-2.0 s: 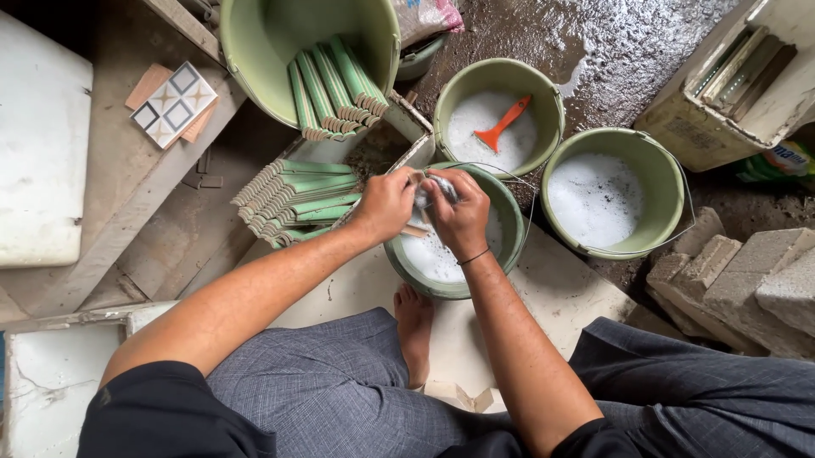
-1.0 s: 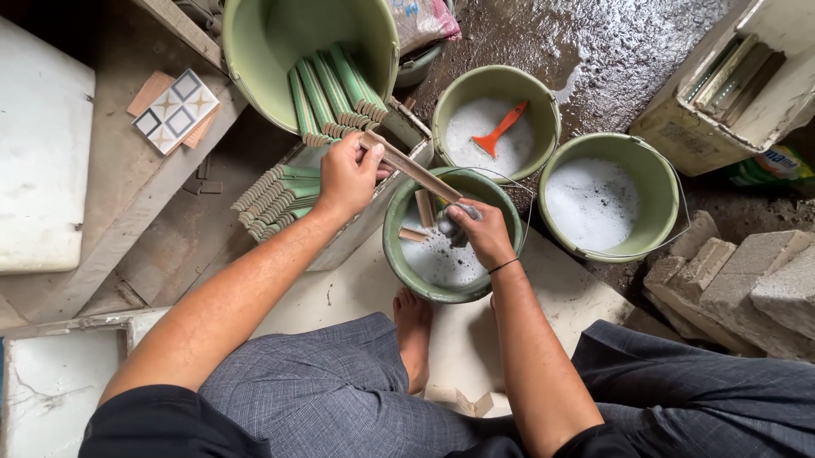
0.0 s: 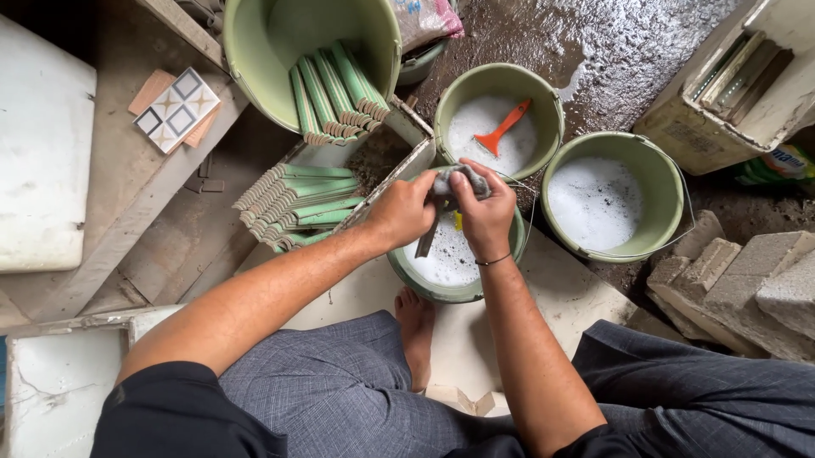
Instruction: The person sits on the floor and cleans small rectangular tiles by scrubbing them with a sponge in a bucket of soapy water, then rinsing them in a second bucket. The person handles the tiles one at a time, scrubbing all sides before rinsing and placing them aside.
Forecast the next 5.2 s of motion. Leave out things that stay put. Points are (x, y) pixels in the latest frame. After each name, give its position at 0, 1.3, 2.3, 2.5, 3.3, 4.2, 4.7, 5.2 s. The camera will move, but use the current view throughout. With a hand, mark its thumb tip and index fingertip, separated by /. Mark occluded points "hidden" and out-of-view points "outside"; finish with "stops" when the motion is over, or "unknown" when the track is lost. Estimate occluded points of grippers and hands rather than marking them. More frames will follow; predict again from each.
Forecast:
narrow green tile strip with tan back: (430, 223) (430, 197) (423, 188) (418, 180) (415, 177) (406, 173) (397, 169) (434, 187)
gray soapy scrubbing sponge: (457, 184) (444, 191) (439, 203) (440, 209) (442, 214) (441, 223) (438, 222) (482, 179)
left hand: (430, 204)/(438, 187) (424, 171)/(429, 158) (407, 161)/(415, 151) (403, 149)/(410, 140) (395, 143)/(402, 136) (377, 133)/(381, 125) (368, 133)/(375, 128) (429, 179)/(442, 174)
right hand: (452, 175)/(459, 162) (437, 179)/(438, 174) (428, 194)/(432, 189) (429, 201)/(432, 193) (430, 207)/(431, 203) (430, 217)/(434, 211) (424, 220)/(427, 207) (471, 164)/(478, 149)

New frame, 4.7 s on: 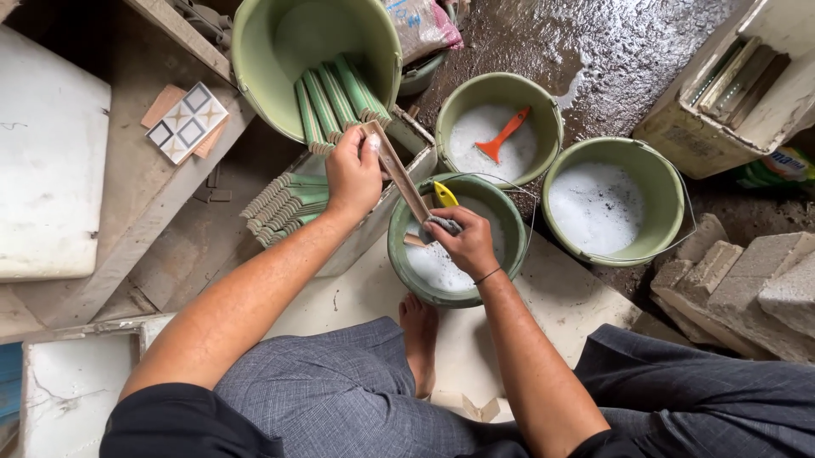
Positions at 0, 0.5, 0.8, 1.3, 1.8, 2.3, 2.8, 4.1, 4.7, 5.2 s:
narrow green tile strip with tan back: (400, 176) (436, 192) (441, 200) (443, 203) (436, 200) (437, 201) (405, 212) (436, 203) stops
gray soapy scrubbing sponge: (441, 226) (483, 184) (462, 206) (463, 210) (454, 210) (453, 212) (464, 211) (456, 210) stops
left hand: (372, 142)/(377, 136) (431, 185)/(444, 180) (440, 209)/(446, 207) (443, 204)/(449, 208) (431, 200)/(440, 202) (434, 205)/(442, 208) (398, 160)/(416, 156) (428, 195)/(422, 206) (428, 189)/(428, 203) (431, 197)/(433, 207)
right hand: (426, 225)/(430, 213) (472, 169)/(478, 155) (450, 190)/(453, 185) (457, 198)/(455, 190) (445, 189)/(444, 186) (449, 190)/(448, 190) (445, 197)/(450, 186) (458, 188)/(451, 177) (454, 183)/(447, 175) (455, 188)/(453, 178)

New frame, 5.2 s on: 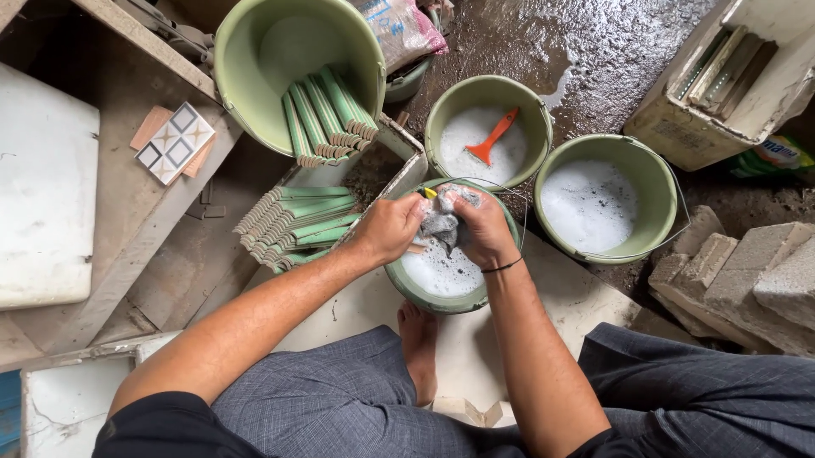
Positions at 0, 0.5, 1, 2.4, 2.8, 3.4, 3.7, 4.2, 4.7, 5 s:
narrow green tile strip with tan back: (425, 207) (428, 209) (407, 238) (447, 165) (579, 149) (574, 177) (594, 168) (583, 162) (596, 175) (598, 162)
gray soapy scrubbing sponge: (443, 215) (465, 201) (441, 203) (459, 279) stops
left hand: (421, 206)/(423, 215) (420, 196)/(432, 205) (422, 177)/(437, 211) (454, 137)/(463, 114) (587, 130)/(593, 115) (584, 179)/(596, 177) (595, 175)/(613, 165) (586, 168)/(603, 158) (602, 180)/(616, 171) (606, 170)/(622, 153)
right hand: (443, 196)/(441, 187) (472, 170)/(467, 174) (428, 195)/(433, 185) (582, 128)/(616, 134) (594, 181)/(599, 188) (613, 137)/(596, 142) (634, 151)/(626, 151) (607, 192)/(599, 193) (650, 133)/(633, 127) (615, 166)/(609, 164)

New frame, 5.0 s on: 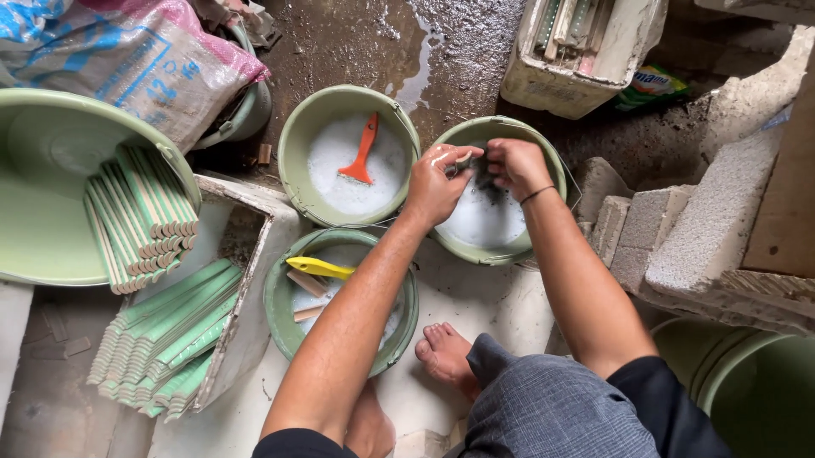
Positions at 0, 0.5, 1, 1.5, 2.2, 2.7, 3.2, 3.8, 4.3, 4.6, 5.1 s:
narrow green tile strip with tan back: (460, 167) (450, 177) (464, 175) (448, 175) (457, 178) (454, 187) (466, 187) (453, 139) (470, 147) (468, 213) (462, 230)
left hand: (472, 172)/(480, 151) (453, 167)/(447, 138) (458, 176)/(476, 155) (437, 176)/(454, 156) (456, 179)/(472, 160) (447, 178)/(457, 162) (465, 176)/(469, 154) (465, 142)/(471, 83) (482, 153)/(490, 98) (472, 219)/(491, 197) (465, 231)/(473, 225)
right hand: (493, 145)/(488, 142) (489, 131)/(484, 148) (503, 119)/(490, 121) (498, 169)/(492, 169) (501, 128)/(490, 119) (488, 157)/(494, 159) (469, 146)/(456, 135) (503, 158)/(497, 144) (506, 158)/(500, 144) (509, 159)/(504, 148) (505, 189)/(501, 177)

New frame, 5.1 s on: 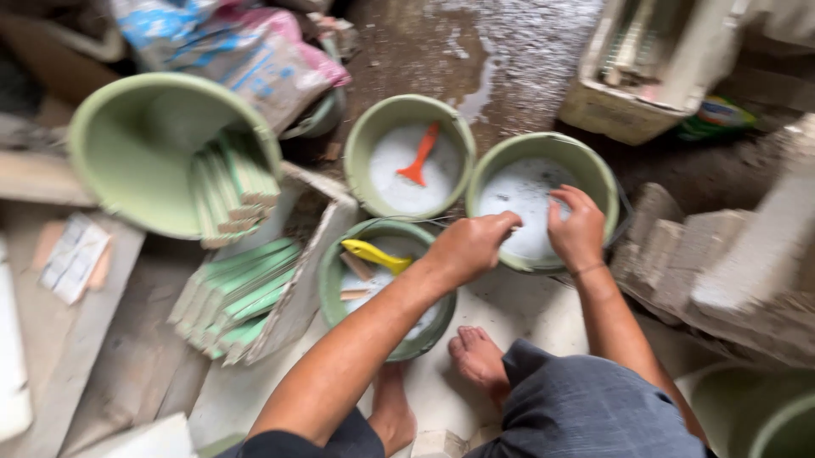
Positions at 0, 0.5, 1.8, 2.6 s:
narrow green tile strip with tan back: (508, 230) (283, 177) (208, 184) (207, 180)
left hand: (511, 232)/(519, 227) (276, 180)/(280, 162) (238, 209)/(234, 172) (241, 209)/(240, 167)
right hand: (554, 202)/(551, 191) (550, 217)/(542, 205) (545, 222)/(539, 213) (541, 224)/(535, 216)

